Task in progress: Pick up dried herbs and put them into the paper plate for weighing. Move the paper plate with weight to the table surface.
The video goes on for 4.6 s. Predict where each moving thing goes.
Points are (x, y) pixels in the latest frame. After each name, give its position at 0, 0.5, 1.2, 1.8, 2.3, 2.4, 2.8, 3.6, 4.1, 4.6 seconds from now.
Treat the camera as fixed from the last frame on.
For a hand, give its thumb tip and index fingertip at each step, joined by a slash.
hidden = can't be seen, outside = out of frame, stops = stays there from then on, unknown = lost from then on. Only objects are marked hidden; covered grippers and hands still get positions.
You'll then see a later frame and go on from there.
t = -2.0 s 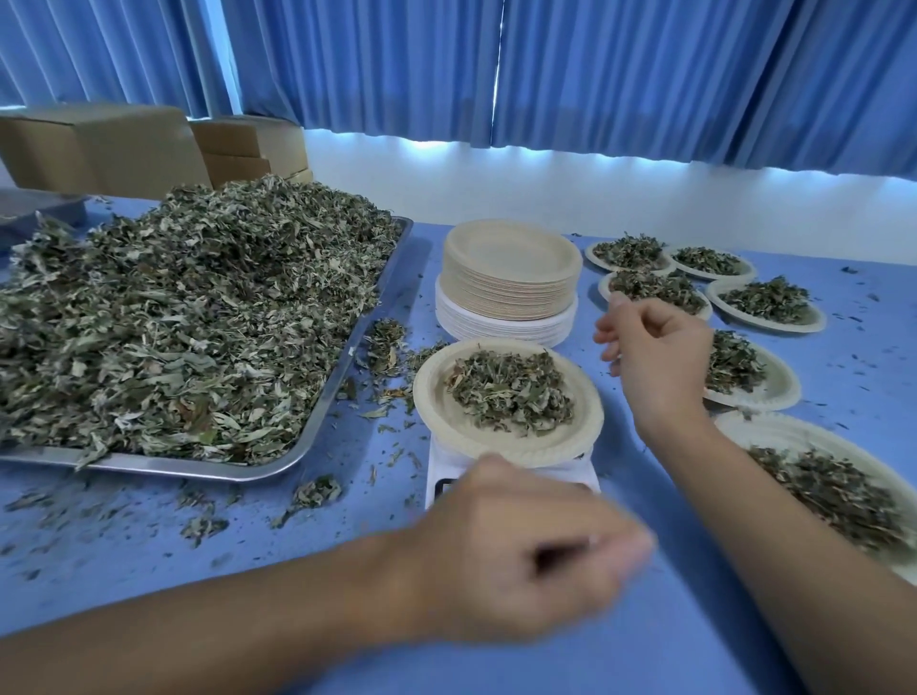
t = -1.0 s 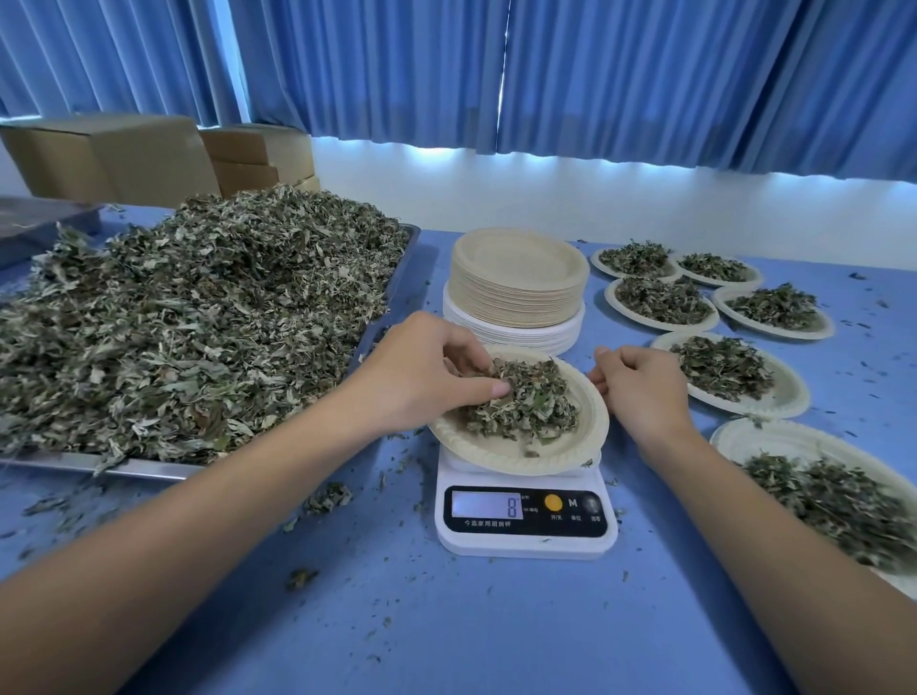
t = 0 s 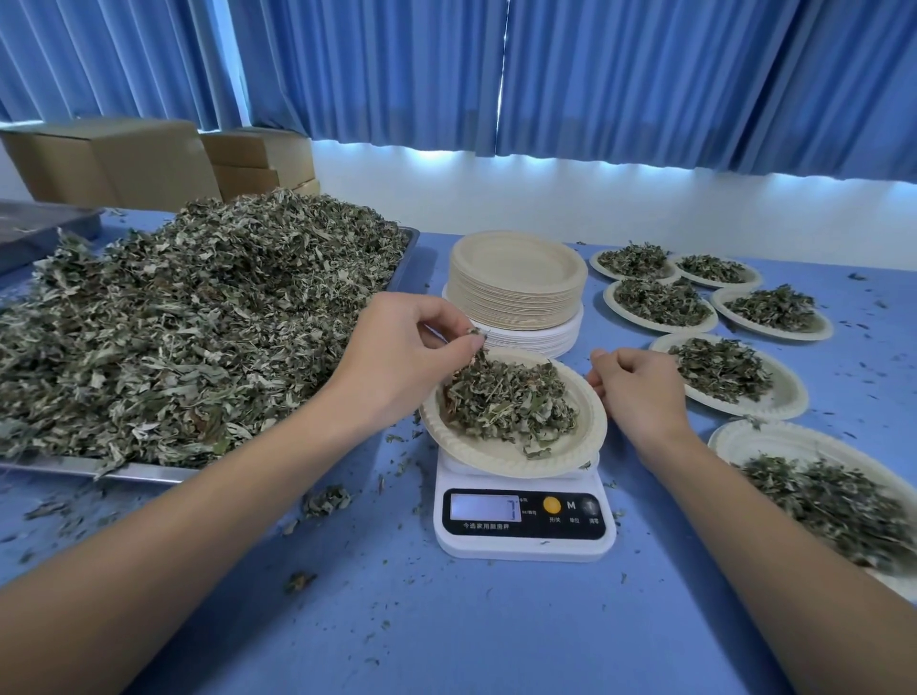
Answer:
beige paper plate: (514, 411) (514, 411) (514, 411) (535, 405) (841, 394) (874, 388) (840, 385) (850, 379) stops
small pinch of dried herbs: (474, 354) (451, 340) hidden hidden hidden hidden hidden hidden hidden hidden
left hand: (478, 339)/(469, 342) (458, 310)/(452, 314) (311, 295)/(303, 257) (463, 352)/(462, 366) (746, 352)/(737, 359) (785, 342)/(775, 351) (774, 346)/(772, 334) (730, 237)/(756, 243) (449, 274)/(405, 245) (471, 294)/(456, 257)
right hand: (599, 349)/(586, 383) (610, 348)/(594, 378) (592, 347)/(580, 379) (596, 388)/(595, 391) (903, 381)/(890, 387) outside (908, 381)/outside (730, 270)/(728, 279) (507, 297)/(501, 285) (509, 289)/(505, 284)

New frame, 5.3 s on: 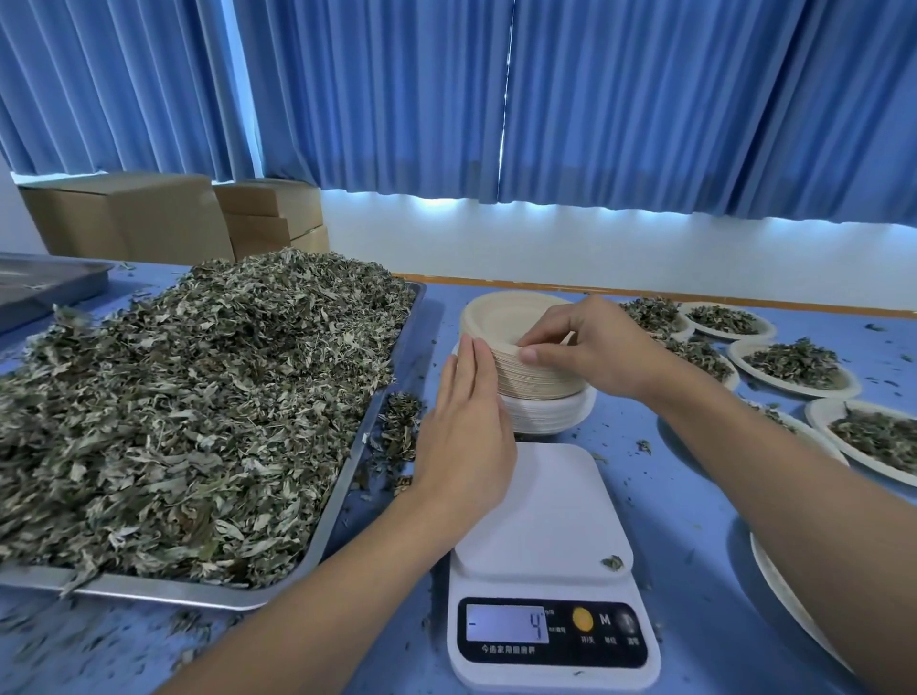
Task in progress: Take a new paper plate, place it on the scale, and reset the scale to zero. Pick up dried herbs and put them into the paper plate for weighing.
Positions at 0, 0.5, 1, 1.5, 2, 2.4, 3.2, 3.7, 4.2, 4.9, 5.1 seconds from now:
beige paper plate: (524, 322) (525, 317) (523, 316) (539, 356) (538, 471) (534, 485) stops
handful of dried herbs: hidden hidden hidden hidden hidden hidden hidden (346, 350) (342, 311) (528, 444) (528, 470)
left hand: (498, 394)/(476, 332) (495, 401)/(481, 334) (494, 332)/(511, 343) (479, 364)/(480, 387) (439, 446)/(416, 473) (434, 364)/(415, 409) (314, 418)/(323, 410) (347, 359)/(344, 334) (329, 333)/(333, 295) (565, 464)/(547, 419) (550, 427)/(526, 392)
right hand: (526, 355)/(520, 351) (523, 341)/(517, 337) (522, 328)/(517, 334) (625, 344)/(633, 321) (611, 439)/(602, 450) (624, 416)/(610, 450) (655, 396)/(621, 411) (652, 398)/(617, 416) (649, 399)/(615, 421) stops

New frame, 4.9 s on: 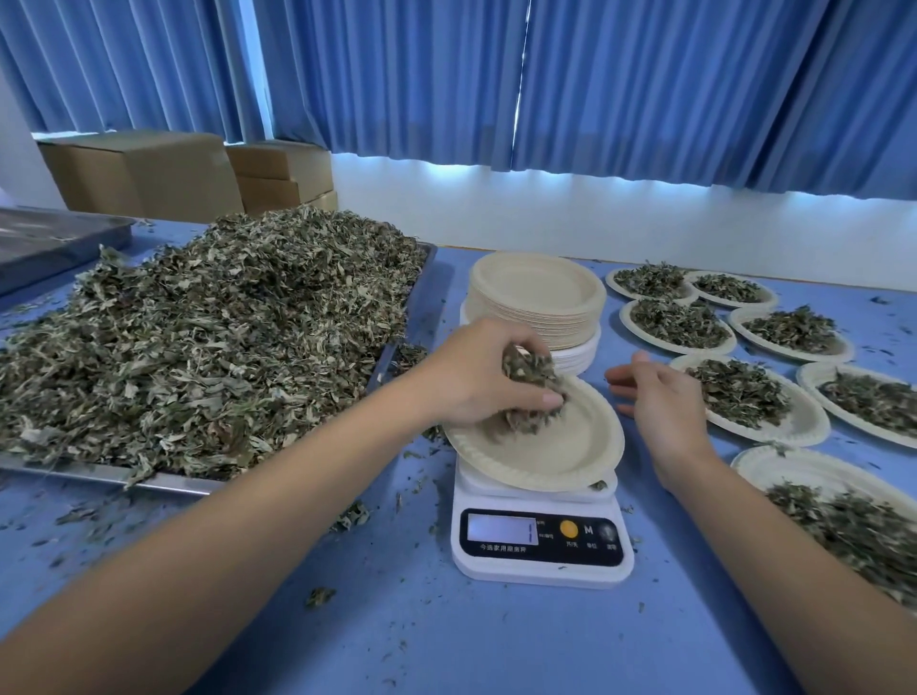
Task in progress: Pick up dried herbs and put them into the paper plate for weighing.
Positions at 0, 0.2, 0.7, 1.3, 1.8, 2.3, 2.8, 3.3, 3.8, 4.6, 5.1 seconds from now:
handful of dried herbs: (529, 387) (528, 412) stops
handful of dried herbs: hidden hidden hidden hidden (360, 316) (351, 287) (490, 292) (535, 378) (520, 385) stops
left hand: (560, 401)/(547, 363) (548, 366)/(529, 338) (346, 358)/(344, 354) (344, 343)/(347, 325) (334, 318)/(336, 304) (328, 283)/(348, 271) (483, 301)/(483, 287) (517, 368)/(546, 358) (360, 306)/(389, 307) (353, 324)/(356, 317) (358, 328)/(359, 323)
right hand: (641, 354)/(608, 374) (638, 354)/(606, 375) (628, 355)/(599, 379) (623, 356)/(596, 380) (623, 356)/(595, 382) (623, 357)/(596, 382) (621, 359)/(594, 382) stops

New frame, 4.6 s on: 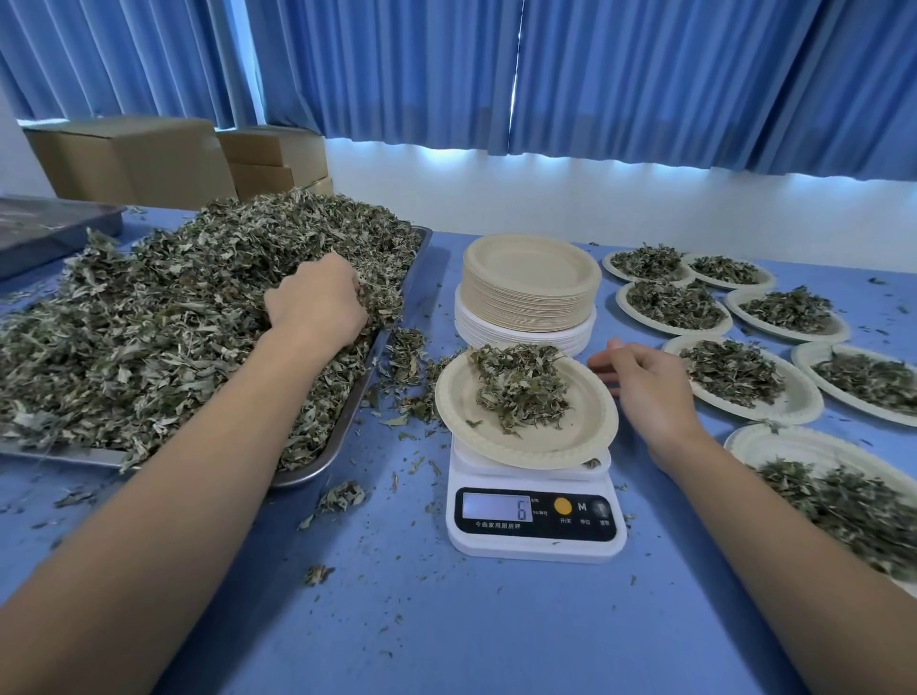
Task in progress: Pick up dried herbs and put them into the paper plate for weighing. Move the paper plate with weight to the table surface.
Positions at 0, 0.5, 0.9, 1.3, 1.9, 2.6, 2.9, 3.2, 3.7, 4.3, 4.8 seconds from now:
beige paper plate: (526, 406) (526, 406) (526, 406) (560, 386) (886, 410) outside outside stops
handful of dried herbs: (523, 397) (523, 397) (524, 397) (566, 374) outside outside outside outside hidden hidden hidden
handful of dried herbs: (516, 367) (516, 367) (516, 366) (556, 340) (907, 376) outside outside outside hidden hidden hidden
left hand: (348, 308)/(351, 301) (353, 312)/(353, 307) (470, 357)/(448, 368) (498, 341)/(478, 340) (810, 363)/(801, 360) (895, 445)/(907, 444) (880, 364)/(877, 381) (739, 249)/(746, 260) (478, 264)/(462, 238) (499, 292)/(501, 285) (505, 289)/(512, 286)
right hand: (610, 340)/(586, 366) (611, 341)/(588, 364) (603, 351)/(604, 382) (637, 369)/(638, 382) outside outside outside (732, 303)/(715, 295) (511, 291)/(530, 319) (513, 278)/(510, 286) (517, 278)/(510, 278)

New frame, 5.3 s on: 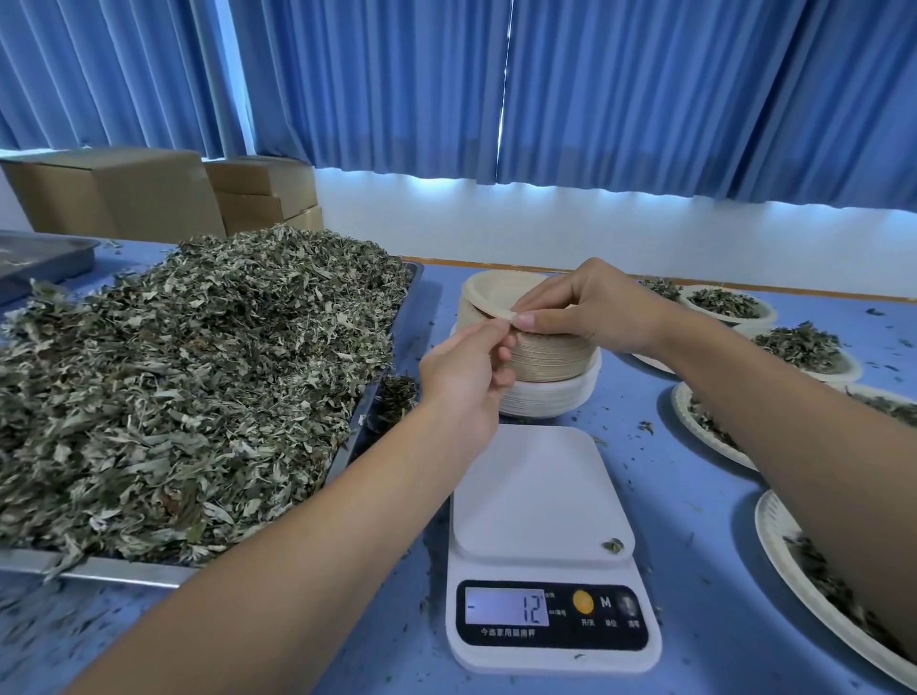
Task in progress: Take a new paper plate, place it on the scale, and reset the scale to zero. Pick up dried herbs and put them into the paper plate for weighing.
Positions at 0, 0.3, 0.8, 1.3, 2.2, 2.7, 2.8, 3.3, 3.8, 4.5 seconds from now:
beige paper plate: (526, 297) (525, 296) (533, 304) (525, 475) stops
handful of dried herbs: hidden hidden hidden hidden hidden (352, 337) (351, 334) (346, 317) (346, 321) (508, 375)
left hand: (510, 334)/(513, 332) (509, 336)/(517, 334) (506, 345)/(496, 343) (376, 248)/(381, 245) (349, 384)/(339, 329) (325, 345)/(343, 330) (318, 338)/(336, 324) (317, 314)/(328, 298) (292, 315)/(321, 313) (492, 377)/(491, 355)
right hand: (520, 319)/(515, 322) (516, 324)/(514, 325) (541, 327)/(539, 334) (523, 552)/(514, 541) (615, 397)/(604, 414) (614, 400)/(601, 418) (615, 399)/(599, 417) (614, 399)/(594, 410) (616, 401)/(593, 413) (612, 402)/(591, 422)

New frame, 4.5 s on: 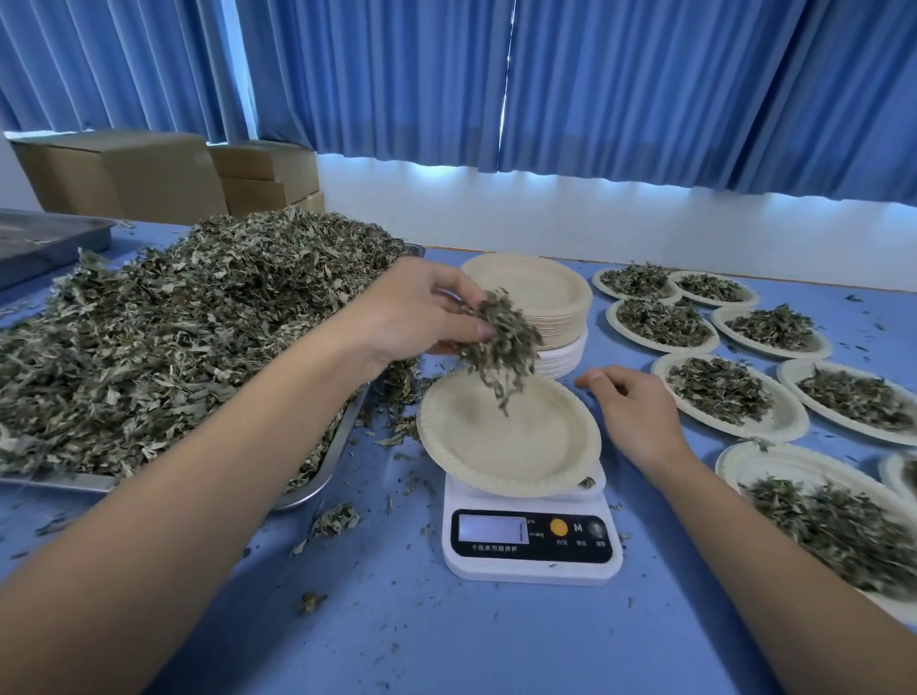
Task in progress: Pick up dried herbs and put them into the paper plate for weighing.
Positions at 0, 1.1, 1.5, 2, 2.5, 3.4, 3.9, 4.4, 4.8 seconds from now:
handful of dried herbs: (500, 344) (511, 420) stops
small pinch of dried herbs: hidden hidden (345, 336) (378, 312) (467, 422) stops
left hand: (483, 338)/(483, 319) (353, 370)/(337, 340) (349, 331)/(338, 327) (371, 322)/(371, 312) (460, 327)/(442, 334) (347, 327)/(346, 329) (337, 346)/(348, 352) (341, 312)/(346, 301) (312, 350)/(327, 342)

